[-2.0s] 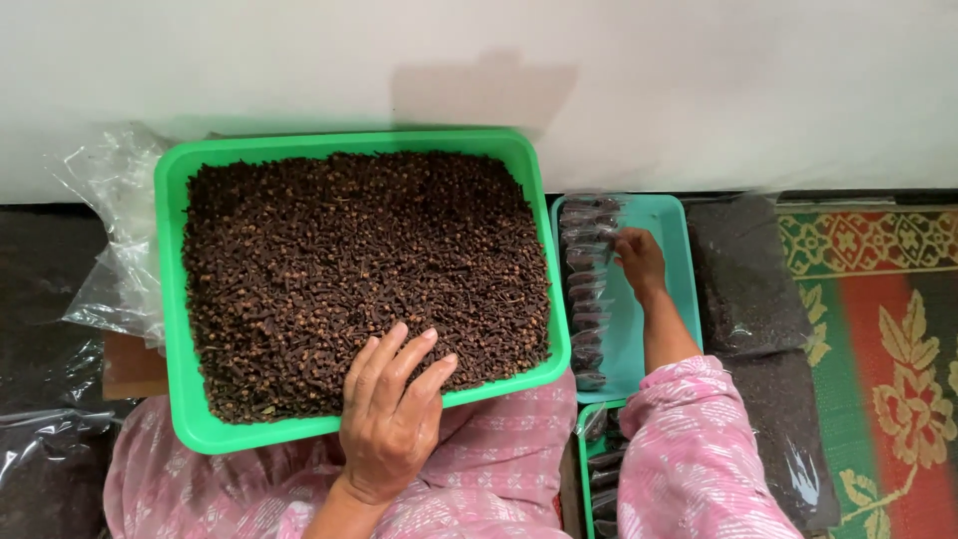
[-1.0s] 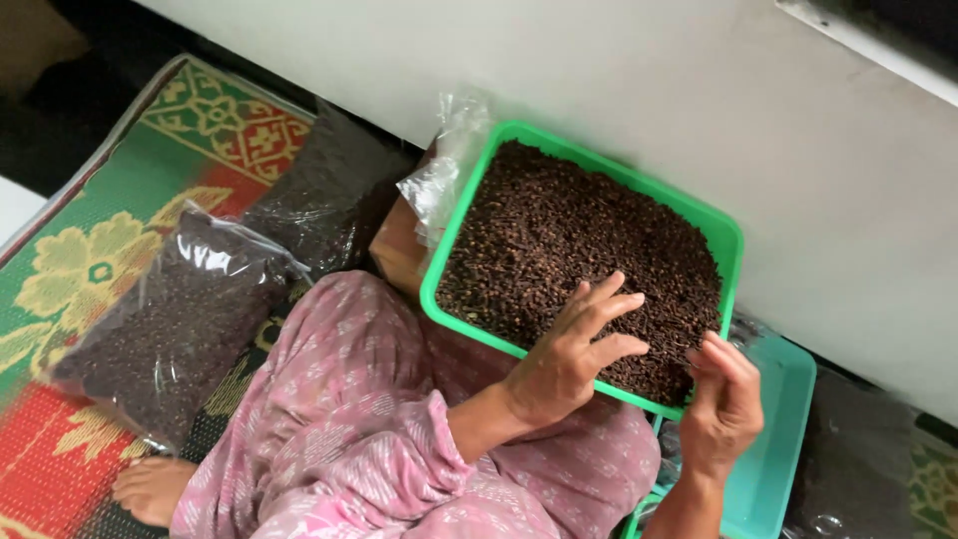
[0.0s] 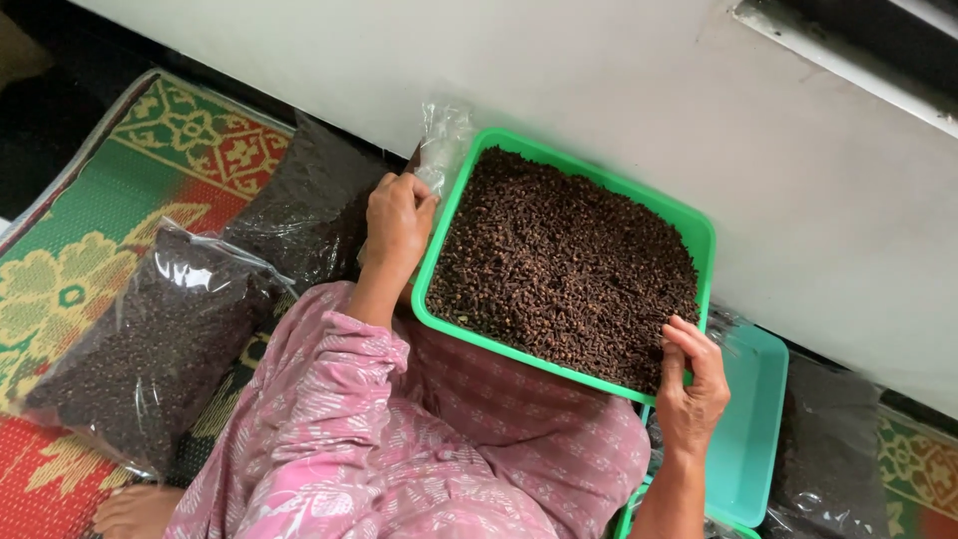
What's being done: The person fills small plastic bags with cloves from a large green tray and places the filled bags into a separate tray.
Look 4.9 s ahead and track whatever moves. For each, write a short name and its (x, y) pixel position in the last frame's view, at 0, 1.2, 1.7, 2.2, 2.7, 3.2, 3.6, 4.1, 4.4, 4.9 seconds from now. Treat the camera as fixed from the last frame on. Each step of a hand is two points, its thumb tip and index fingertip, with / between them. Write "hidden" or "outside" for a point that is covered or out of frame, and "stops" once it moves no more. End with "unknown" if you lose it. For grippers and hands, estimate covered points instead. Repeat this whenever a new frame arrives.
small clear zip bag with red seal: hidden (439, 193) (549, 249) (597, 308) (597, 310) (595, 307) (599, 316) (599, 309) (606, 311) (623, 299)
left hand: (434, 197)/(425, 203) (411, 172)/(413, 181) (521, 242)/(519, 249) (600, 283)/(589, 228) (587, 266)/(591, 268) (613, 302)/(600, 242) (609, 318)/(593, 313) (609, 325)/(586, 310) (610, 321)/(587, 310) (597, 285)/(582, 293)
right hand: (671, 343)/(664, 330) (669, 341)/(663, 327) (635, 328)/(632, 299) (618, 323)/(620, 318) (640, 318)/(639, 318) (625, 324)/(619, 325) (642, 321)/(635, 305) (618, 323)/(623, 294) (605, 334)/(617, 329) (645, 312)/(653, 317)

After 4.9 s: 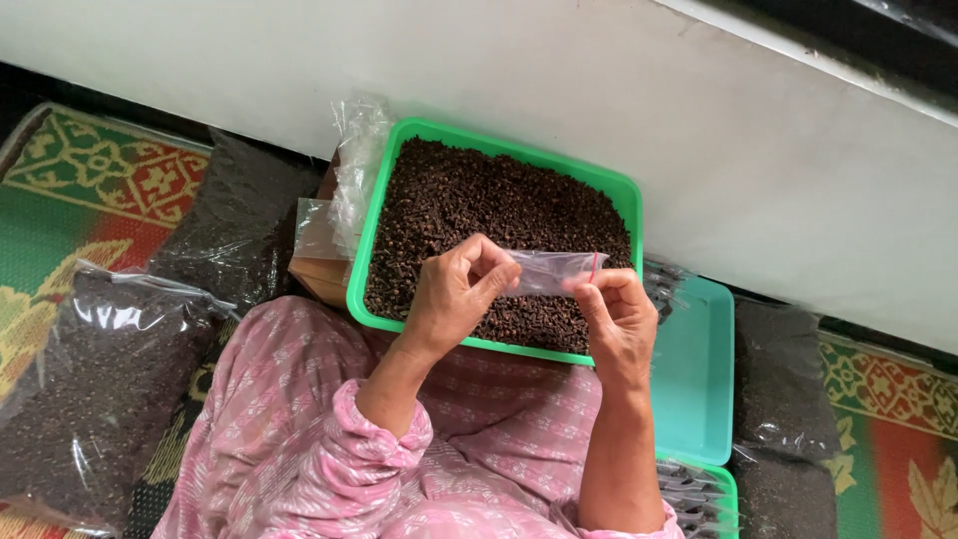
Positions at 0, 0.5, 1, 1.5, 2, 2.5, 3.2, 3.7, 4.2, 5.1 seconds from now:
small clear zip bag with red seal: (551, 273) (546, 277) (557, 271) (559, 265) (565, 264) (566, 273) (541, 261) (456, 225) (400, 221) (497, 235)
left hand: (522, 263)/(512, 273) (515, 249)/(515, 263) (585, 290)/(567, 225) (578, 282)/(566, 228) (562, 289)/(572, 230) (543, 272)/(538, 276) (544, 278)/(541, 234) (482, 233)/(454, 189) (435, 232)/(395, 181) (524, 254)/(505, 197)
right hand: (574, 282)/(583, 286) (572, 291)/(582, 294) (553, 285)/(570, 287) (550, 280)/(564, 284) (548, 287)/(541, 284) (590, 278)/(570, 279) (527, 284)/(540, 281) (542, 259)/(549, 220) (421, 284)/(421, 244) (494, 298)/(509, 226)

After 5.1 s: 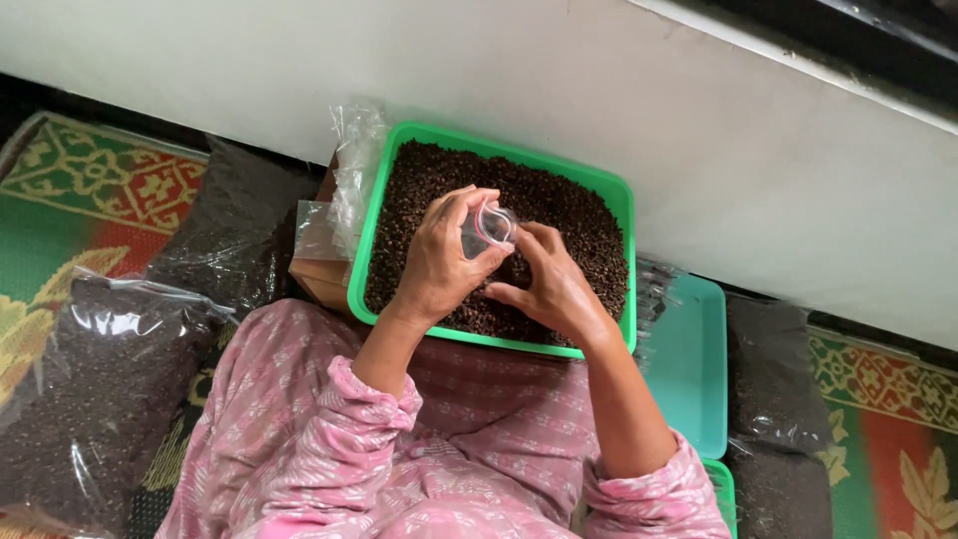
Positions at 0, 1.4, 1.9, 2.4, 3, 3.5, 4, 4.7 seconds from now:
small clear zip bag with red seal: (488, 229) (512, 227) (506, 238) (519, 240) (511, 239) (519, 244) (520, 239) (546, 231)
left hand: (515, 247)/(495, 192) (536, 245)/(526, 196) (526, 265)/(512, 201) (544, 261)/(525, 216) (532, 264)/(512, 216) (534, 255)/(520, 230) (540, 258)/(520, 233) (544, 262)/(542, 242)
right hand: (487, 293)/(500, 222) (556, 236)/(555, 199) (524, 300)/(524, 269) (568, 238)/(561, 218) (519, 284)/(526, 241) (561, 271)/(556, 266) (542, 238)/(540, 223) (578, 236)/(578, 234)

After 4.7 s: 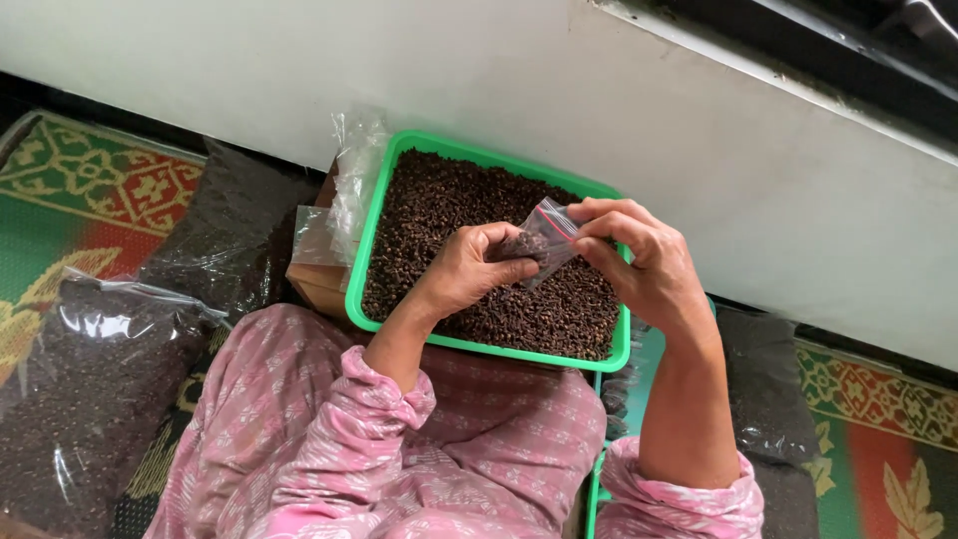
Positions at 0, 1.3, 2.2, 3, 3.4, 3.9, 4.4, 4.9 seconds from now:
small clear zip bag with red seal: (542, 240) (523, 249) (530, 251) (532, 253) (532, 255) (532, 254) (542, 255) (527, 244)
left hand: (539, 270)/(537, 250) (547, 266)/(526, 219) (547, 270)/(530, 224) (543, 274)/(530, 235) (544, 272)/(532, 239) (543, 272)/(530, 241) (560, 289)/(561, 263) (542, 263)/(537, 220)
right hand: (573, 245)/(573, 244) (558, 243)/(559, 220) (571, 263)/(567, 245) (539, 311)/(546, 273) (573, 275)/(568, 261) (530, 281)/(537, 258) (570, 257)/(568, 248) (562, 248)/(562, 239)

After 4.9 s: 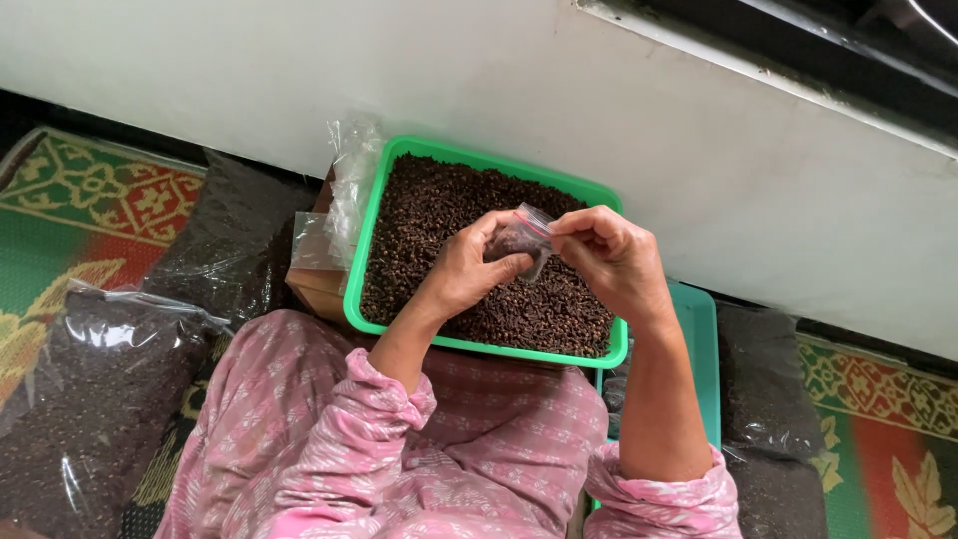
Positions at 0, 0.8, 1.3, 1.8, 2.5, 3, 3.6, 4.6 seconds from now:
small clear zip bag with red seal: (522, 241) (509, 249) (507, 255) (515, 256) (519, 249) (533, 251) (535, 250) (535, 261)
left hand: (538, 259)/(532, 217) (535, 262)/(514, 225) (538, 273)/(517, 246) (543, 278)/(519, 248) (539, 284)/(514, 240) (558, 280)/(544, 256) (549, 269)/(546, 246) (530, 238)/(533, 238)
right hand: (556, 243)/(557, 235) (552, 237)/(544, 217) (520, 306)/(526, 284) (538, 251)/(533, 233) (537, 254)/(537, 250) (553, 277)/(548, 247) (568, 258)/(567, 251) (565, 256)/(561, 250)

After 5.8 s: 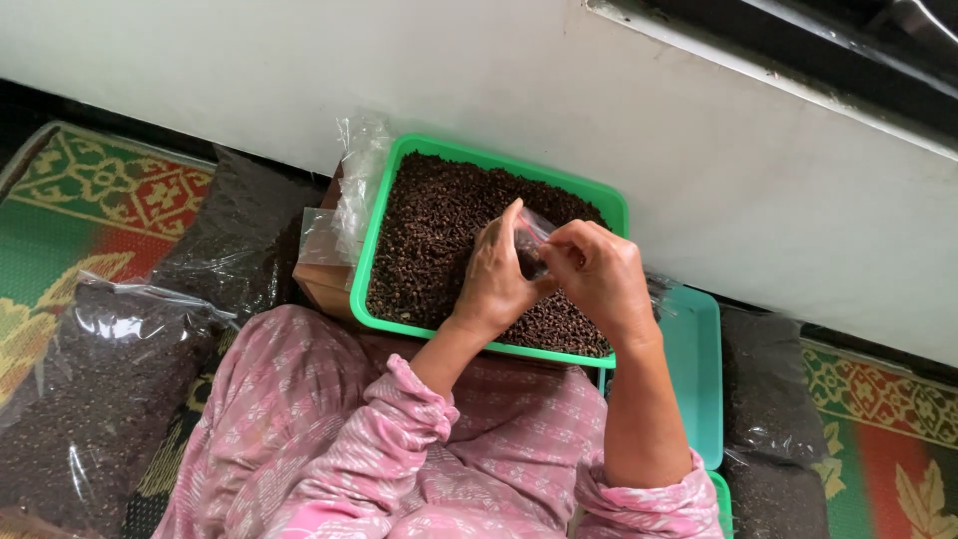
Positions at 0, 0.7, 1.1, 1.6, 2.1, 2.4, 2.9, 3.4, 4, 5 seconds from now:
left hand: (561, 272)/(517, 197) (548, 281)/(534, 236) (549, 281)/(533, 237) (547, 277)/(532, 240) (547, 280)/(531, 236) (547, 279)/(528, 239) (548, 277)/(529, 242) (547, 280)/(531, 246) (547, 279)/(533, 244) (558, 289)/(556, 252)
right hand: (547, 245)/(549, 245) (543, 321)/(547, 283) (555, 303)/(555, 287) (547, 253)/(538, 238) (554, 310)/(561, 271) (550, 310)/(554, 294) (547, 249)/(542, 240) (549, 312)/(554, 279) (566, 263)/(571, 251) (574, 252)/(572, 245)

